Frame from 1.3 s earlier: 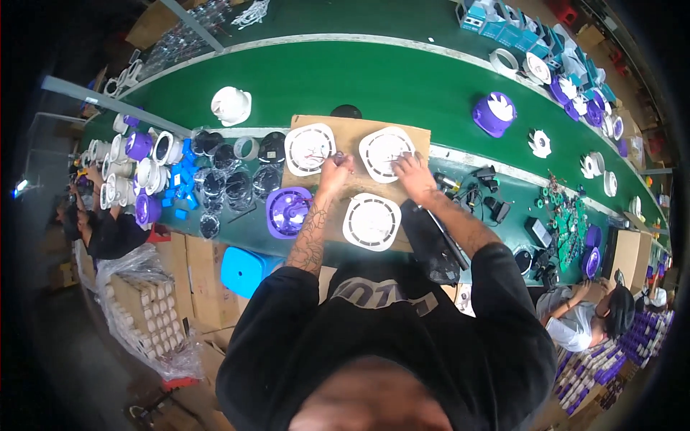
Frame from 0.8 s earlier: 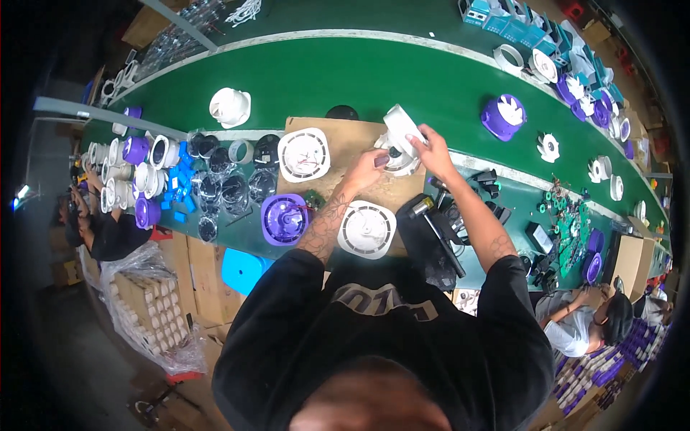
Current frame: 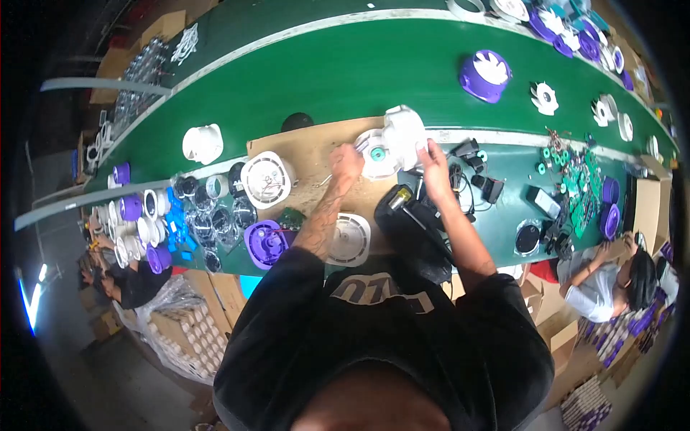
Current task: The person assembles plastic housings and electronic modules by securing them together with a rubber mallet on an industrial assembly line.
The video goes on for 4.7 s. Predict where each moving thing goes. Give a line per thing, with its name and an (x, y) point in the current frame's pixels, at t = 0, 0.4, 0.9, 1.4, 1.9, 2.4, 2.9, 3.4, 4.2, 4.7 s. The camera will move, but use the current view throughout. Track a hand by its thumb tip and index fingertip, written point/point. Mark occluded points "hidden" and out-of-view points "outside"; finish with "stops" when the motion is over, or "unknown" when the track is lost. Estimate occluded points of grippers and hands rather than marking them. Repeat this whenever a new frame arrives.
white plastic fan housing: (405, 136) (389, 171) (398, 180) stops
white impeller with green hub: (376, 154) (345, 180) (347, 189) stops
purple plastic fan housing: (485, 75) (485, 75) (485, 75) (489, 80) (368, 103) (368, 128) (354, 138) stops
green circuit board: hidden hidden hidden hidden hidden (355, 123) (350, 135) (308, 169) (315, 170) (315, 170)
screwdriver: (335, 169) (303, 196) (422, 71) (474, 72) (336, 123) (333, 163) (303, 155) (241, 174) (351, 131) (357, 138)
yellow and black rubber mallet: (417, 220) (417, 220) (417, 220) (417, 220) (417, 220) (417, 220) (417, 220) (418, 223) (420, 228) (431, 160)
left hand: (361, 153)/(356, 153) (325, 181)/(320, 179) (426, 84)/(424, 77) (481, 76)/(481, 74) (345, 120)/(345, 112) (337, 166)/(338, 164) (317, 146)/(320, 144) (251, 164)/(252, 159) (365, 120)/(356, 139) (372, 133)/(373, 133)
right hand: (421, 146)/(417, 143) (404, 182)/(397, 179) (527, 93)/(517, 97) (528, 78)/(514, 76) (389, 116)/(396, 86) (375, 157)/(359, 145) (361, 143)/(375, 120) (315, 185)/(314, 172) (425, 248)/(429, 253) (425, 211)/(441, 209)

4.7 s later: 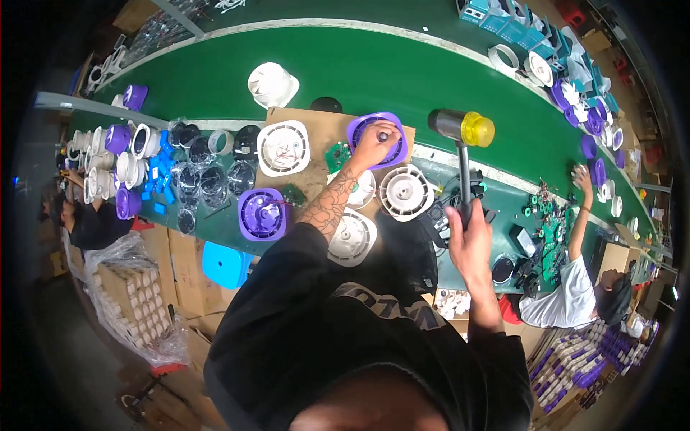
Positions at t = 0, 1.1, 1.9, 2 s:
screwdriver: (382, 137) (377, 139) (322, 146) (323, 148)
yellow and black rubber mallet: (464, 167) (412, 159) (403, 248) (403, 249)
left hand: (397, 136)/(397, 137) (391, 131)/(392, 127) (334, 124)/(330, 140) (335, 127)/(333, 142)
right hand: (446, 210)/(458, 211) (424, 197)/(429, 186) (419, 241)/(427, 231) (415, 226)/(422, 213)

